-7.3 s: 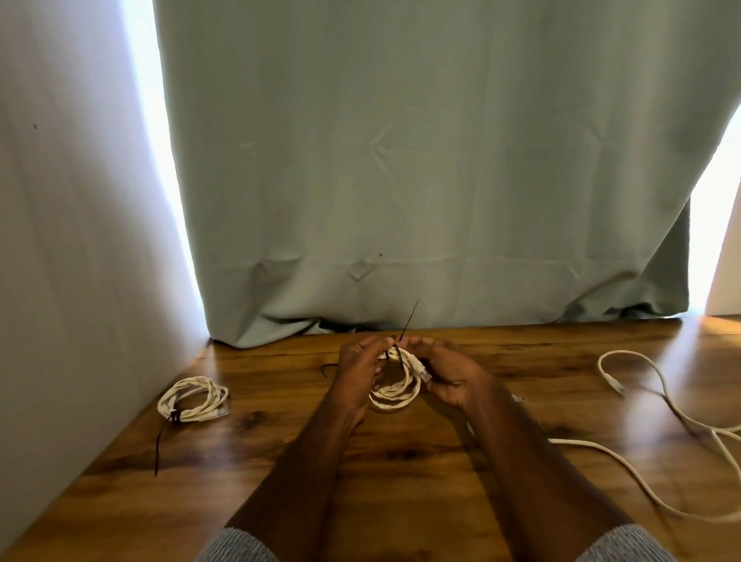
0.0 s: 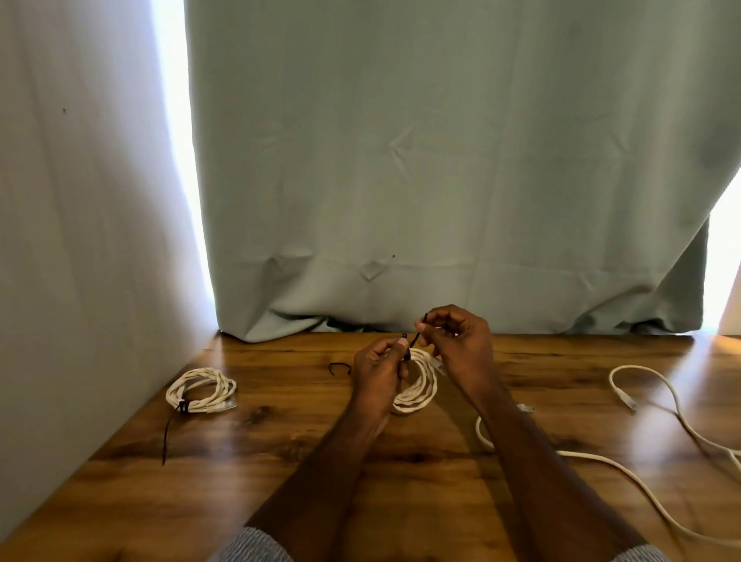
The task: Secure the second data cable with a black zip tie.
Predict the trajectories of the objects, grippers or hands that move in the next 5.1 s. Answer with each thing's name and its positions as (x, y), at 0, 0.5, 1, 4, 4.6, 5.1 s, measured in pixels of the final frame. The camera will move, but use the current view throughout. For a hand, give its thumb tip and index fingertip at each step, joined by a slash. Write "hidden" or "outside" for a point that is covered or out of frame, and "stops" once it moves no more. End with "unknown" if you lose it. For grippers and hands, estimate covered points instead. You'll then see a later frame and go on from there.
coiled white data cable: (416, 381) (416, 385) (413, 387) (419, 378) (413, 363) (348, 363)
black zip tie: (415, 338) (415, 348) (413, 350) (422, 330) (422, 332) (342, 353)
left hand: (403, 342)/(412, 348) (410, 344)/(419, 353) (410, 346)/(418, 355) (417, 355)/(421, 348) (424, 356)/(428, 352) (339, 351)/(340, 343)

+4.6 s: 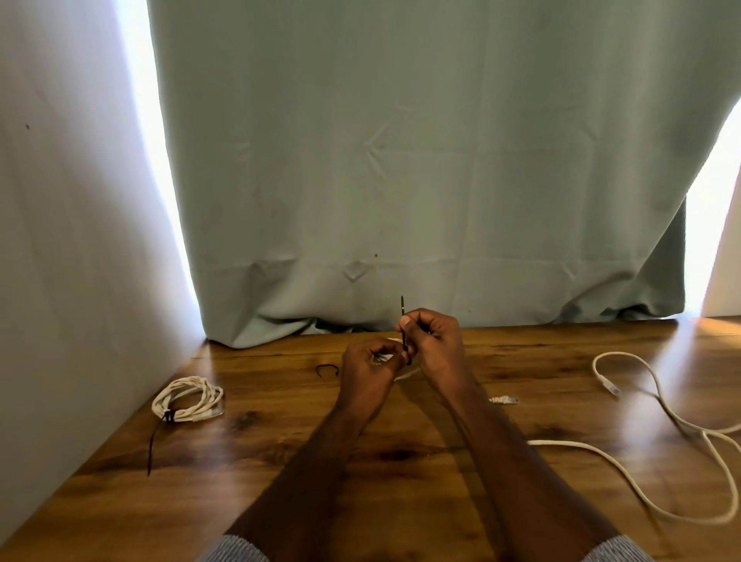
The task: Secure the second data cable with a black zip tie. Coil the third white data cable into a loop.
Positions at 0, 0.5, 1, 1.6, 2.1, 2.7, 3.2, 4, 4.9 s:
coiled white data cable: (396, 360) (329, 365) (255, 394) (250, 411) stops
black zip tie: (404, 329) (325, 355) (229, 360) (235, 404) (225, 397) stops
long white data cable: (648, 458) (648, 458) (648, 458) (648, 458) (648, 458) outside (625, 367) (561, 379) (595, 392)
left hand: (406, 353)/(410, 349) (321, 353)/(321, 345) (228, 365)/(230, 370) (224, 362)/(225, 373) (382, 397)/(378, 397) (451, 389)/(457, 385) (416, 332)/(430, 348) (410, 320)/(432, 318) (431, 334)/(427, 371)

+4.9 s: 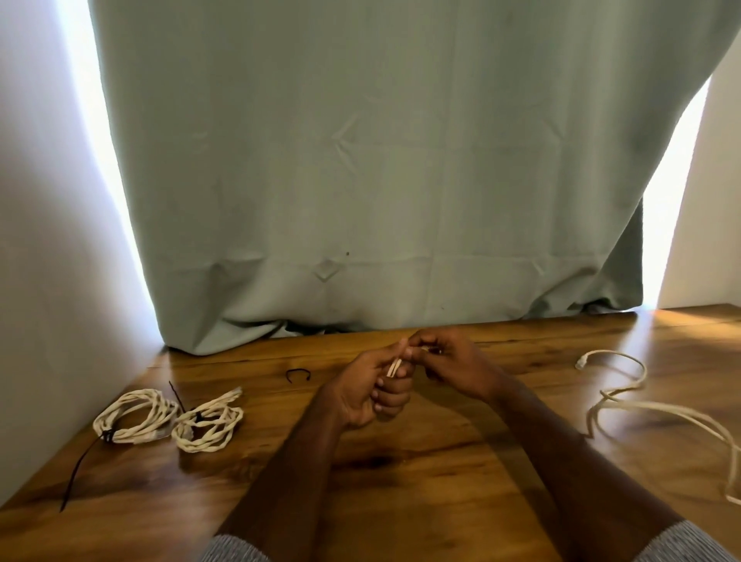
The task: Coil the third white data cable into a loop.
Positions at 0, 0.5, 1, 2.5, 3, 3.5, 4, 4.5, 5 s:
long white data cable: (596, 406) (504, 444) (486, 430) (525, 363) (430, 362) (450, 396) (449, 384) (449, 380) (409, 356)
left hand: (406, 334)/(401, 372) (393, 335)/(384, 365) (385, 332)/(404, 353) (383, 326)/(390, 316) (405, 319)/(428, 367) (373, 315)/(376, 345) (382, 329)/(386, 338) (379, 324)/(386, 335) (370, 322)/(384, 312)
right hand: (404, 350)/(399, 352) (406, 335)/(397, 344) (410, 334)/(395, 330) (415, 408)/(407, 414) (421, 323)/(429, 331) (412, 304)/(407, 350) (422, 310)/(408, 333) (425, 306)/(411, 320) (403, 369)/(401, 384)

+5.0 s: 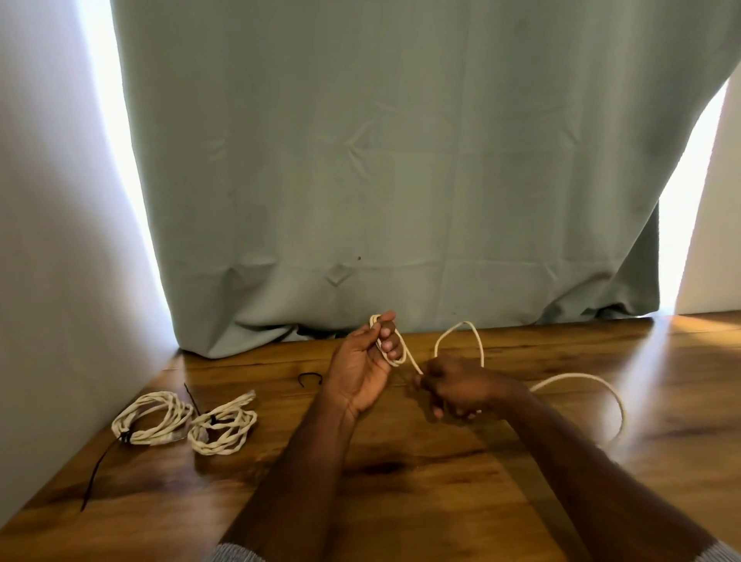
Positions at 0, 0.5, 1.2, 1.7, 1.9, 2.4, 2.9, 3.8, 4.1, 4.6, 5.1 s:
long white data cable: (423, 362) (405, 382) (438, 386) (435, 385) (430, 381) (416, 363) (395, 337) (371, 344) (375, 349) (391, 361) (378, 355)
left hand: (384, 327)/(397, 316) (398, 329)/(405, 318) (422, 333)/(425, 362) (418, 336)/(416, 365) (408, 334)/(407, 362) (389, 320)/(397, 342) (368, 310)/(392, 301) (357, 321)/(371, 311) (356, 317)/(375, 307) (383, 320)/(392, 313) (379, 321)/(380, 338)
right hand: (416, 374)/(414, 389) (417, 425)/(412, 433) (422, 351)/(415, 338) (428, 344)/(415, 351) (429, 341)/(414, 345) (426, 342)/(413, 347) (417, 351)/(417, 360) (454, 386)/(446, 377) (458, 417)/(447, 420) (452, 437)/(440, 442) (416, 375)/(382, 388)

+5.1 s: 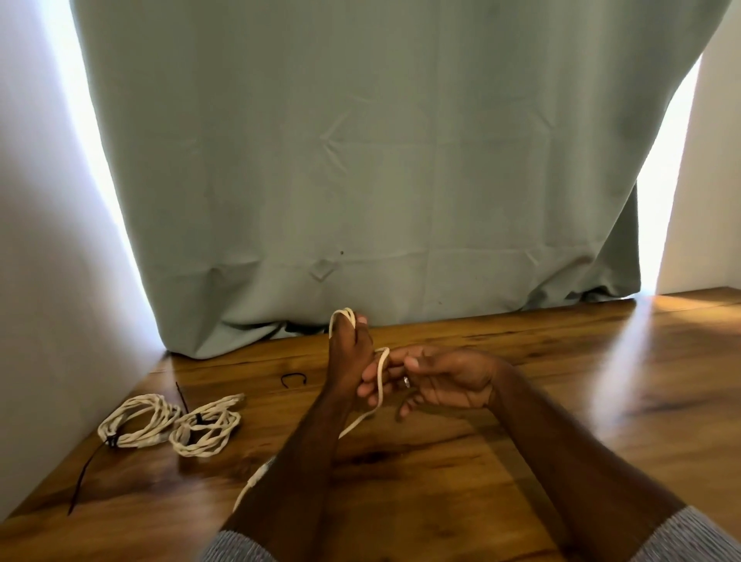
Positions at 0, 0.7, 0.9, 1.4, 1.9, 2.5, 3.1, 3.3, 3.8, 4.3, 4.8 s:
long white data cable: (359, 348) (415, 361) (410, 343) (429, 374) (415, 359) (393, 347) (384, 339) (388, 339) (402, 347) (370, 339) (350, 343)
left hand: (361, 315)/(363, 331) (417, 344)/(414, 370) (408, 340)/(410, 363) (429, 343)/(422, 370) (405, 325)/(398, 349) (373, 313)/(377, 337) (366, 318)/(394, 315) (371, 312)/(404, 317) (384, 319)/(419, 331) (355, 313)/(376, 313) (346, 316)/(354, 317)
right hand: (394, 365)/(364, 380) (442, 309)/(430, 302) (439, 329)/(419, 319) (462, 290)/(454, 297) (432, 306)/(427, 330) (411, 323)/(399, 345) (413, 347)/(417, 361) (404, 360)/(409, 365) (428, 342)/(430, 341) (403, 350)/(413, 358) (389, 391)/(408, 396)

